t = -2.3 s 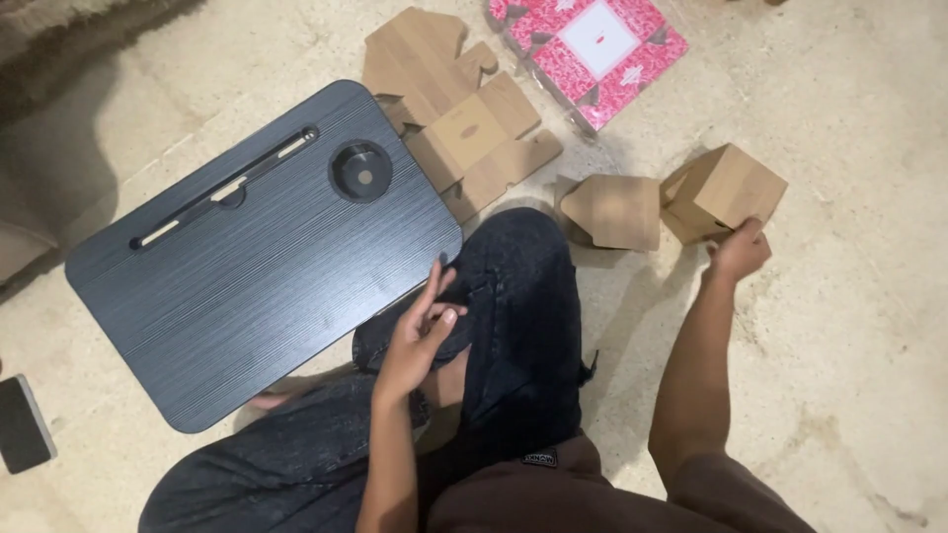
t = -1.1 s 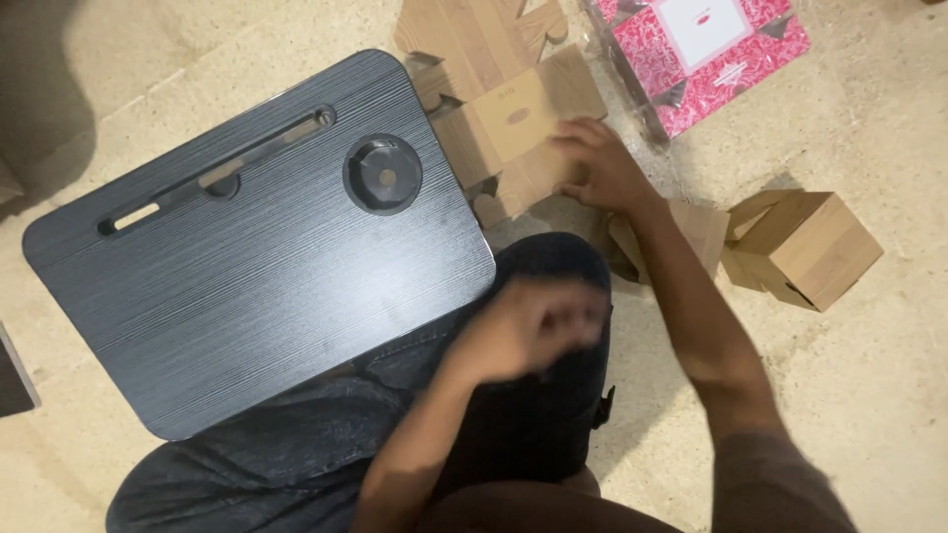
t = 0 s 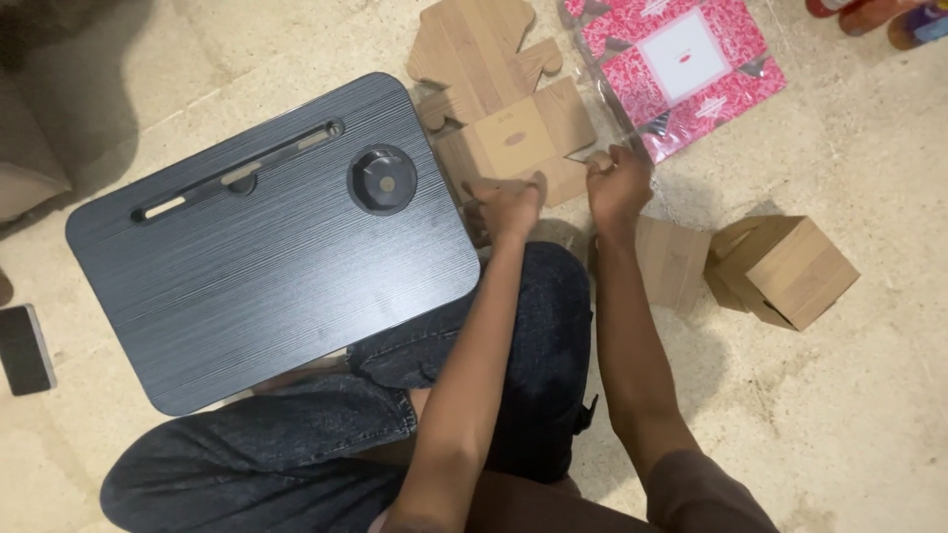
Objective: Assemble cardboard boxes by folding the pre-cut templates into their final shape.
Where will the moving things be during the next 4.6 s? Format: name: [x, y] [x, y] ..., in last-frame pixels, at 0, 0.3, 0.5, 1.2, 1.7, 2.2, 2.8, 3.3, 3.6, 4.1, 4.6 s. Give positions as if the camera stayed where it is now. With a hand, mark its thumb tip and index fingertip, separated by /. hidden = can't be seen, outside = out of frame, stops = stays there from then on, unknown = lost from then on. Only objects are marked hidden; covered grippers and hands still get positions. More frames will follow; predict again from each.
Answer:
wood-patterned cardboard box template: [504, 116] [497, 110] [508, 104] [608, 108] [615, 202] [616, 199] [622, 133] outside [521, 21] [346, 130] [283, 291]
wood-patterned cardboard box template: hidden hidden hidden hidden hidden hidden [626, 181] [585, 115] [551, 163] [504, 111] [504, 111]
left hand: [532, 185]/[476, 186] [521, 188]/[469, 170] [509, 193]/[475, 180] [576, 198]/[565, 138] [599, 249]/[602, 208] [609, 249]/[611, 222] [540, 153]/[558, 144] outside outside [162, 226]/[172, 215] [342, 408]/[351, 392]
right hand: [597, 164]/[615, 147] [597, 145]/[607, 142] [594, 154]/[601, 152] [665, 73]/[662, 102] [630, 182]/[634, 192] [613, 217]/[642, 170] [633, 213]/[644, 192] [622, 158]/[637, 141] [575, 185]/[589, 163] [537, 227]/[489, 188] [344, 261]/[344, 193]

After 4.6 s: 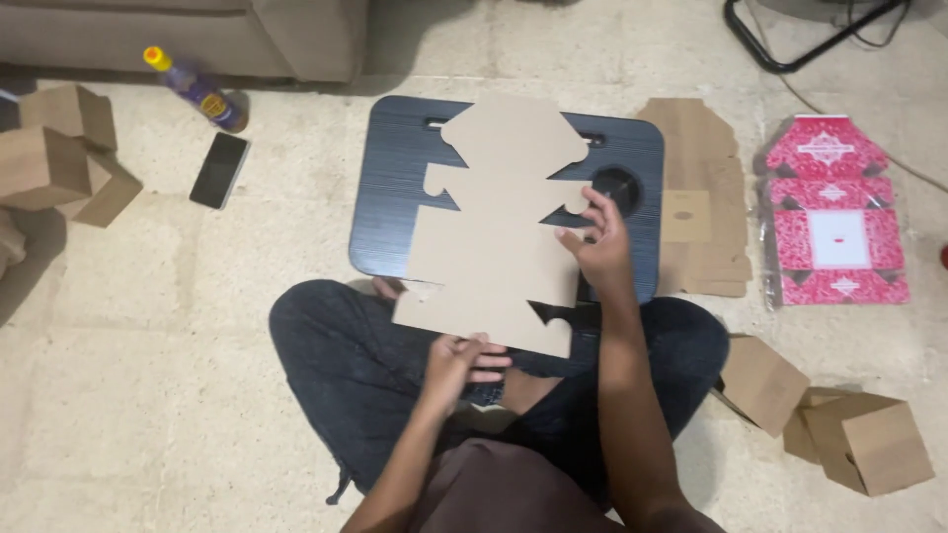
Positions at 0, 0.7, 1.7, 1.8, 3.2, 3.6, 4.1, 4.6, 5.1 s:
wood-patterned cardboard box template: [496, 230] [493, 221] [493, 218] [494, 217] [486, 252] [492, 256] [474, 248] [488, 222] [493, 223]
left hand: [486, 341]/[486, 336] [396, 328]/[402, 339] [471, 156]/[457, 100] [474, 154]/[459, 90] [475, 218]/[474, 181] [467, 279]/[465, 185] [440, 128]/[442, 142] [418, 140]/[405, 87] [449, 177]/[444, 163]
right hand: [561, 232]/[591, 187] [626, 310]/[626, 310] [511, 181]/[546, 79] [516, 177]/[542, 76] [452, 218]/[482, 162] [510, 266]/[526, 182] [526, 216]/[535, 154] [530, 189]/[555, 162] [507, 168]/[510, 153]

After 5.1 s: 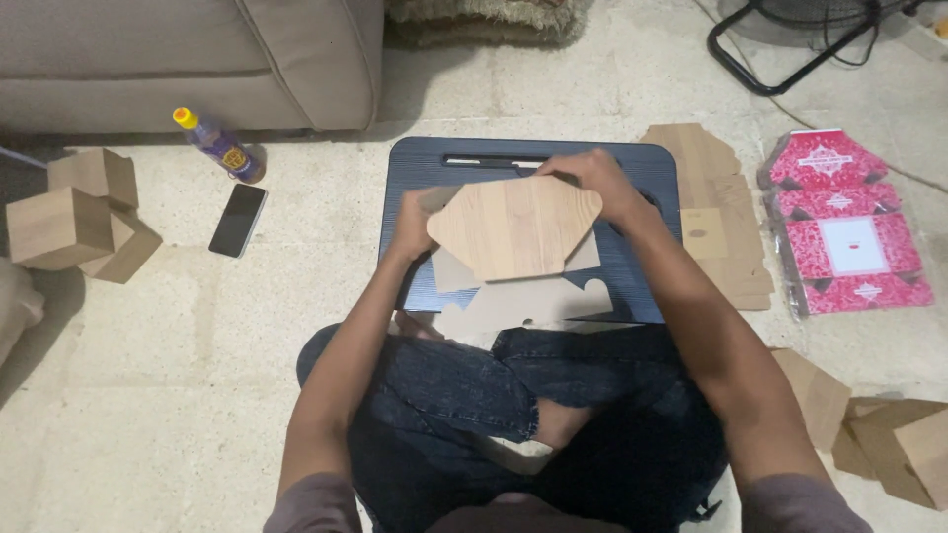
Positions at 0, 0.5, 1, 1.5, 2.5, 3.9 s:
wood-patterned cardboard box template: [517, 252] [521, 294] [512, 284] [512, 290] [531, 288] [523, 253]
left hand: [470, 209]/[464, 197] [451, 257]/[472, 248] [496, 279]/[498, 238] [494, 297]/[481, 229] [490, 225]/[492, 227] [463, 239]/[460, 236]
right hand: [531, 196]/[532, 182] [556, 260]/[544, 257] [485, 283]/[493, 228] [535, 306]/[547, 227] [695, 228]/[624, 195] [585, 228]/[566, 213]

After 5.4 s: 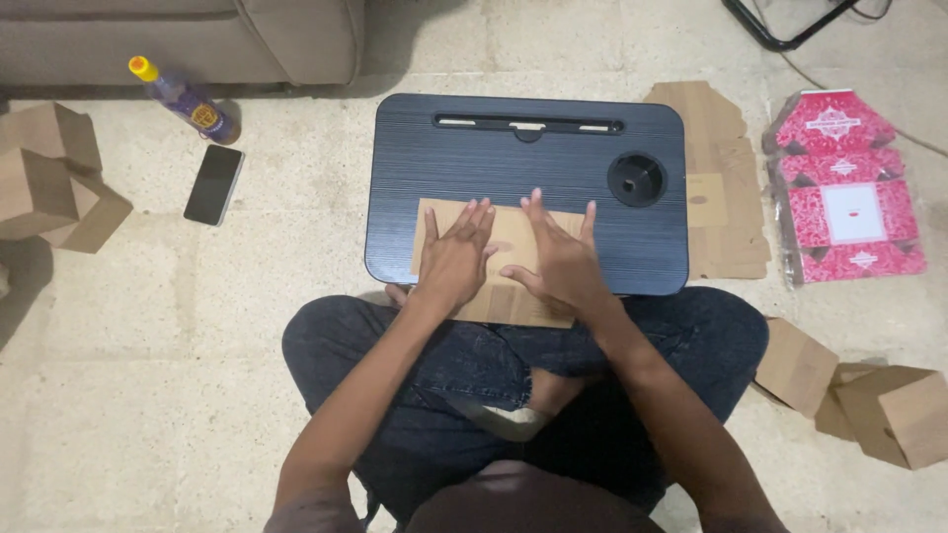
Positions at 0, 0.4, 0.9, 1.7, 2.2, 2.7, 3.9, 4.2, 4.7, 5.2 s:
wood-patterned cardboard box template: [504, 259] [499, 260] [513, 300] [515, 206] [514, 216] [517, 230] [561, 238] stops
left hand: [495, 246]/[494, 210] [451, 270]/[469, 214] [436, 269]/[440, 249] [443, 179]/[439, 189] [462, 229]/[468, 149] [426, 204]/[389, 165] [475, 181]/[472, 118] [457, 193]/[458, 168] [452, 213]/[463, 212] [450, 217]/[459, 216]
right hand: [495, 275]/[532, 196] [548, 273]/[548, 222] [570, 318]/[563, 265] [635, 229]/[635, 231] [509, 252]/[493, 194] [490, 259]/[539, 206] [494, 211]/[497, 161] [488, 195]/[487, 190] [490, 203]/[489, 206] [500, 211]/[474, 203]

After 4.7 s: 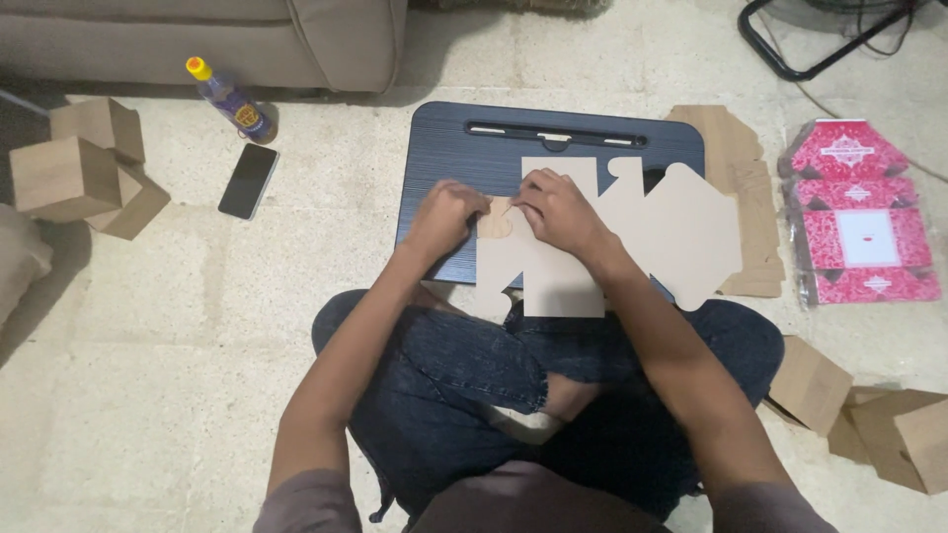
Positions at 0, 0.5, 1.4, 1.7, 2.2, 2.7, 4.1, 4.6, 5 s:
wood-patterned cardboard box template: [588, 237] [587, 237] [575, 241] [575, 242] [570, 244] [576, 245] [536, 254] [527, 263] [527, 266]
left hand: [480, 213]/[490, 213] [477, 218]/[486, 217] [491, 181]/[490, 154] [526, 202]/[540, 152] [531, 195]/[533, 191] [534, 258]/[540, 208] [486, 202]/[499, 196] [484, 215]/[504, 158] [567, 247]/[563, 211]
right hand: [518, 204]/[516, 207] [529, 211]/[504, 203] [572, 211]/[564, 167] [575, 205]/[572, 175] [571, 202]/[569, 198] [544, 262]/[534, 205] [583, 230]/[596, 170] [572, 237]/[578, 194] [579, 245]/[587, 210]

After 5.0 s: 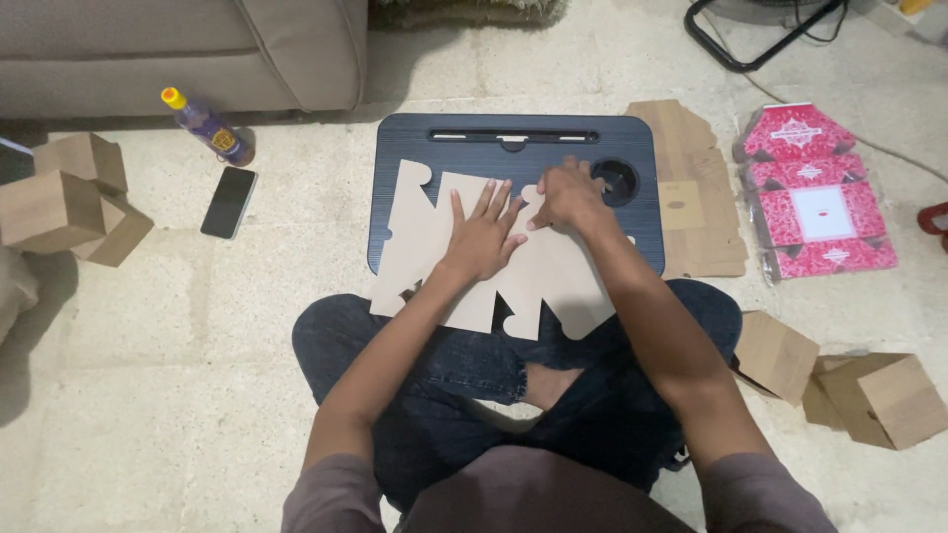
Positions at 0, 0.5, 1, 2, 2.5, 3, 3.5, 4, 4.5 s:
wood-patterned cardboard box template: [492, 255] [492, 254] [495, 240] [505, 233] [503, 231] [486, 245] [464, 239] [451, 245] [457, 230]
left hand: [526, 233]/[521, 200] [528, 229]/[515, 196] [513, 198]/[513, 203] [518, 221]/[521, 211] [521, 234]/[521, 208] [517, 186]/[510, 187] [541, 220]/[532, 193] [516, 216]/[512, 200] [515, 189]/[517, 195]
right hand: [539, 231]/[544, 198] [540, 209]/[537, 174] [537, 201]/[538, 190] [532, 245]/[519, 173] [568, 236]/[553, 174] [592, 219]/[597, 184] [547, 231]/[575, 199] [537, 227]/[555, 182] [559, 188]/[559, 190]

